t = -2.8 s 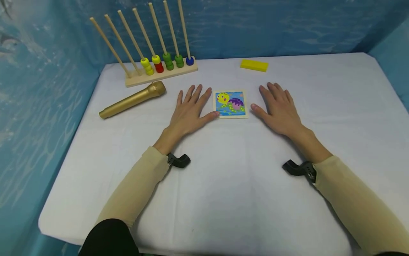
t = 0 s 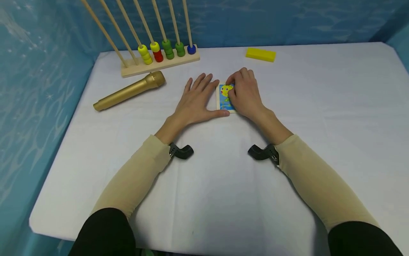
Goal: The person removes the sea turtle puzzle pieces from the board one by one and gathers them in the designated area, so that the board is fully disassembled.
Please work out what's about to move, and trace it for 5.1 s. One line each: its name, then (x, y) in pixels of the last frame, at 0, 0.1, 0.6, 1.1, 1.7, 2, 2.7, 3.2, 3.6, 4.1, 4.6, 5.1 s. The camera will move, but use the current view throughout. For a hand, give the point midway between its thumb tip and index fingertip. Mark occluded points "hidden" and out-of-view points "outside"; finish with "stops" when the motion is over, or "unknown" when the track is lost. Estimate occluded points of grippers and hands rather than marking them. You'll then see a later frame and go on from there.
blue puzzle piece with yellow turtle face: (224, 90) (225, 89) (224, 90) (224, 91) (227, 83) (258, 73) (268, 77) stops
right hand: (238, 86) (238, 85) (234, 87) (232, 89) (240, 81) (266, 67) (265, 71) (250, 84) (248, 86) (244, 86) (236, 90) (234, 91)

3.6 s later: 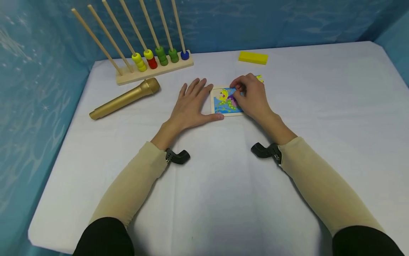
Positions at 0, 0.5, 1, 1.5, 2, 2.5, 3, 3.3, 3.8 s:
right hand: (241, 89) (236, 89) (229, 93) stops

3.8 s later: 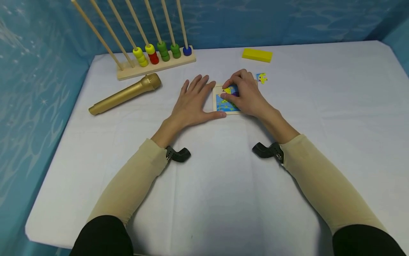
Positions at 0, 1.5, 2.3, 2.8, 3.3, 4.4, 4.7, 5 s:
blue and yellow puzzle piece with sky: (230, 90) (230, 88) (230, 88) (231, 89) (235, 83) (275, 77) stops
right hand: (229, 92) (231, 88) (233, 87) (233, 88) (239, 82) (285, 67) (285, 69) (284, 66)

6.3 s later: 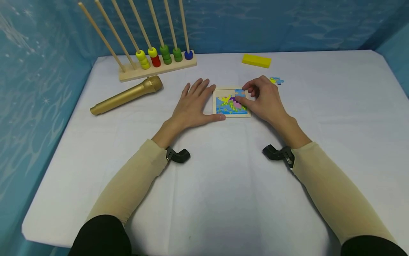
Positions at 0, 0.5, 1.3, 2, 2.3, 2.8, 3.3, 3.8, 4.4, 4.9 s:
blue corner puzzle piece with purple tab: (240, 93) (240, 93) (240, 93) (240, 93) (240, 93) (240, 95) (240, 94) (241, 93) (273, 74) (292, 78)
right hand: (247, 94) (247, 94) (246, 94) (245, 94) (244, 95) (243, 96) (242, 96) (244, 94) (276, 71) (301, 71)

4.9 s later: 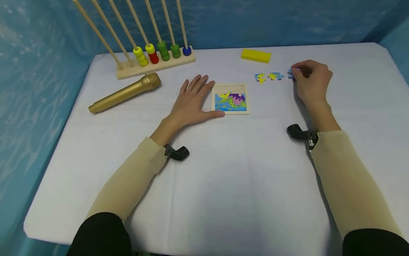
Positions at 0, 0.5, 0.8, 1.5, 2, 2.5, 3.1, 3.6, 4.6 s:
blue puzzle piece with yellow turtle flipper: (221, 99) (221, 99) (221, 99) (221, 99) (222, 98) (222, 97) (224, 94) (264, 88) (267, 89)
right hand: (301, 66) (278, 69) (250, 84) (235, 95) (235, 95) (230, 94) (233, 90) (274, 84) (273, 85)

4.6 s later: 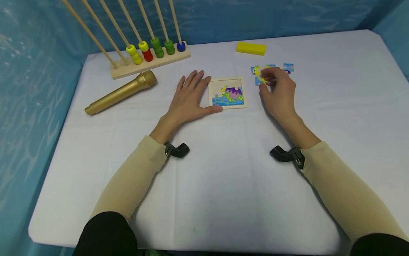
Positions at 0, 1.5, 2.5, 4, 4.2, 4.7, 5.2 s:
purple, yellow and green puzzle piece: (228, 92) (228, 92) (227, 92) (228, 89) (228, 90) (230, 89) (275, 81)
right hand: (268, 77) (236, 95) (235, 93) (235, 90) (235, 88) (241, 83) (286, 71)

